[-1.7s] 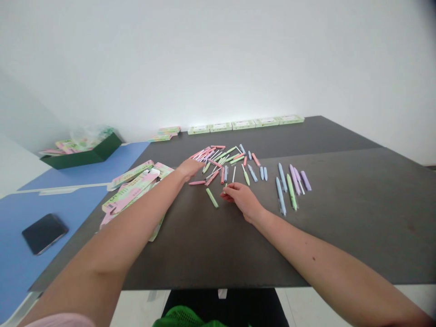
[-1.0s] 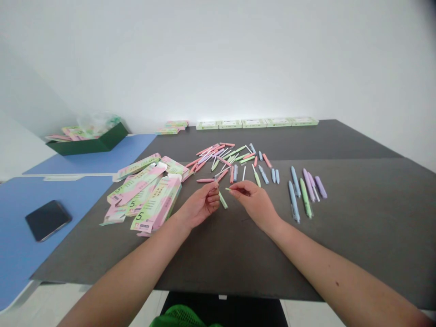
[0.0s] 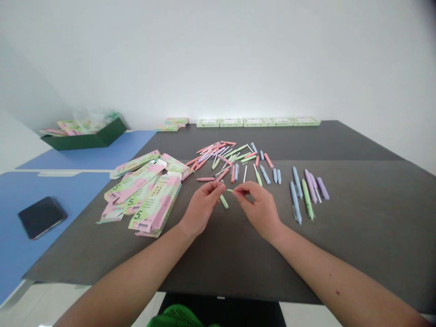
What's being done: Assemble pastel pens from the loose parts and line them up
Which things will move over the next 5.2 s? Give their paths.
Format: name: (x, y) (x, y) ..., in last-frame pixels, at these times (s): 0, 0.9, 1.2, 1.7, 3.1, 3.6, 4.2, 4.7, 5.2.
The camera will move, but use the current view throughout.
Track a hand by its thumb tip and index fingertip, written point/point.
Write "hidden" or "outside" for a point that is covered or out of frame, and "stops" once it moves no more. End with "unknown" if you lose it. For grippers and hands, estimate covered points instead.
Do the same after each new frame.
green pen barrel with clip: (223, 201) (223, 201) (223, 201) (223, 201) (223, 201) (223, 201) (222, 193) (227, 191) (233, 205)
small green pen clicker: (230, 191) (229, 190) (229, 191) (233, 192) hidden (229, 189) (235, 186) (241, 179) (230, 187)
left hand: (227, 187)/(224, 193) (221, 184)/(218, 192) (224, 188)/(221, 194) (229, 192)/(226, 198) (229, 191)/(229, 197) (227, 190)/(229, 193) (224, 198)/(219, 203) (229, 190)/(226, 200) (239, 198)/(234, 204)
right hand: (237, 193)/(235, 195) (237, 194)/(234, 195) (237, 193)/(233, 196) (234, 191)/(234, 189) (230, 196)/(226, 192) (235, 189)/(230, 189) (237, 186)/(235, 185) (246, 178)/(245, 179) (236, 186)/(235, 187)

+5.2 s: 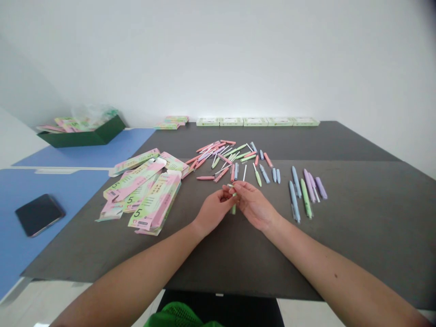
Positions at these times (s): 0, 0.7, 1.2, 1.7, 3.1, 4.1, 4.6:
green pen barrel with clip: (234, 203) (240, 205) (239, 204) (240, 202) (239, 189) (235, 192) (233, 191)
left hand: (239, 197)/(234, 203) (232, 189)/(233, 192) (229, 187)/(230, 193) (221, 182)/(221, 187) (229, 191)/(230, 192) (223, 183)/(225, 185) (227, 190)/(229, 187)
right hand: (237, 185)/(236, 186) (234, 187)/(235, 191) (236, 186)/(229, 185) (238, 190)/(234, 192) (231, 194)/(233, 202) (223, 208)/(228, 210) (224, 209)/(227, 212)

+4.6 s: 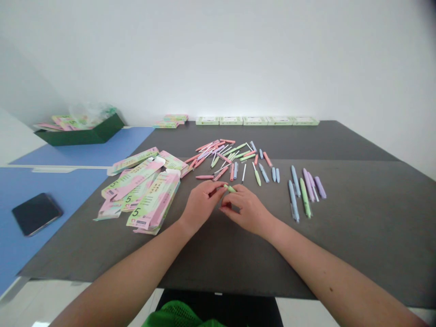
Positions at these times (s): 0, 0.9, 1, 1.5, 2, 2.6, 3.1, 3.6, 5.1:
green pen barrel with clip: (232, 190) (228, 189) (228, 189) (240, 184) (284, 167) (282, 166) (271, 170) (260, 178) (289, 172)
green tapered pen tip section: (258, 178) (258, 178) (258, 178) (258, 178) (258, 178) (258, 178) (258, 178) hidden (238, 196)
white ink refill: (253, 166) (253, 166) (253, 166) (253, 166) (253, 166) (253, 166) (253, 166) (254, 167) (264, 178)
left hand: (225, 189)/(228, 186) (221, 184)/(222, 181) (221, 184)/(222, 181) (216, 180)/(223, 173) (218, 184)/(220, 180) (240, 173)/(238, 176) (242, 175)/(235, 174) (255, 175)/(249, 176) (232, 203)/(230, 203)
right hand: (222, 208)/(225, 211) (230, 195)/(231, 182) (229, 193)/(232, 179) (238, 181)/(234, 188) (274, 170)/(272, 170) (274, 169)/(270, 171) (267, 174)/(264, 177) (263, 183)/(258, 186) (274, 170)/(268, 176)

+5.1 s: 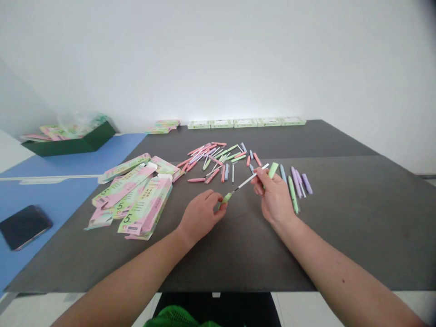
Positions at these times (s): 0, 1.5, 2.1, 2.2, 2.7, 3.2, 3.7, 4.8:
green pen barrel with clip: (273, 171) (314, 222) (292, 239) (292, 238) (287, 240) (244, 212) (238, 194) (243, 188)
green tapered pen tip section: (228, 197) (230, 211) (230, 211) (230, 211) (231, 211) (225, 202) stops
white ink refill: (251, 178) (274, 207) (262, 216) (263, 215) (261, 217) (236, 204) (237, 187) (238, 187)
left hand: (223, 204)/(221, 204) (224, 211)/(224, 209) (225, 211)/(225, 209) (225, 211)/(225, 209) (225, 211)/(225, 208) (224, 206)/(222, 202) (224, 202)/(224, 200) (202, 188)/(208, 178)
right hand: (259, 169)/(255, 175) (273, 209)/(266, 208) (254, 221)/(252, 218) (253, 222)/(252, 219) (252, 222)/(251, 220) (237, 208)/(228, 205) (231, 195)/(231, 194) (234, 191)/(235, 193)

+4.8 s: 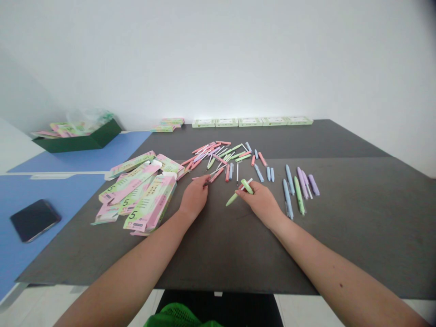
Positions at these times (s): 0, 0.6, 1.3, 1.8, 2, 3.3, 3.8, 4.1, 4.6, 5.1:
green pen barrel with clip: (247, 187) (252, 185) (244, 186) (233, 192) (232, 193) (231, 195) (231, 197) (240, 205) (235, 199) (231, 197)
green tapered pen tip section: (232, 199) (226, 191) (210, 179) (213, 186) (213, 186) (215, 188) stops
white ink refill: (243, 186) (244, 186) (223, 179) hidden hidden hidden hidden hidden hidden hidden
left hand: (206, 186)/(212, 177) (233, 194)/(234, 188) (206, 176)/(209, 178) (220, 185)/(221, 186) (221, 187)/(222, 188) (225, 190)/(228, 192) (225, 192)/(229, 191) stops
right hand: (239, 191)/(240, 192) (239, 186)/(240, 187) (241, 186)/(239, 190) (234, 196)/(232, 197) (232, 197)/(229, 200) (234, 198)/(232, 206) (234, 197)/(233, 201) (232, 198)/(230, 209) (230, 204)/(233, 208) (230, 202)/(233, 208)

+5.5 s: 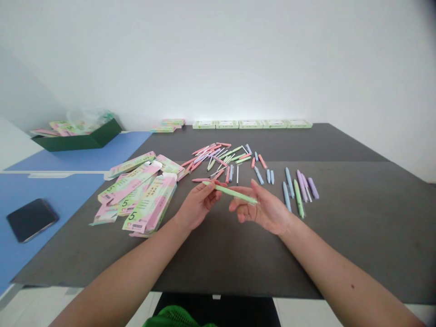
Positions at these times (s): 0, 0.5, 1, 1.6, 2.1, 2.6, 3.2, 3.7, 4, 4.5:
green pen barrel with clip: (242, 196) (239, 191) (241, 192) (236, 188) (267, 166) (349, 200) (330, 201) (330, 204) stops
green tapered pen tip section: (215, 186) (217, 184) (218, 186) (216, 185) (251, 153) (328, 188) (323, 189) stops
left hand: (215, 184)/(220, 184) (210, 182)/(215, 180) (211, 182)/(216, 181) (220, 187)/(224, 183) (224, 190)/(228, 190) (225, 189)/(230, 191) (226, 190)/(231, 193) stops
right hand: (250, 181)/(228, 191) (253, 192)/(237, 187) (258, 192)/(238, 187) (243, 188)/(238, 185) (277, 173)/(273, 168) (351, 201)/(350, 197) (329, 206)/(335, 206) (316, 190)/(319, 189) (264, 176)/(268, 178) (251, 183)/(254, 191)

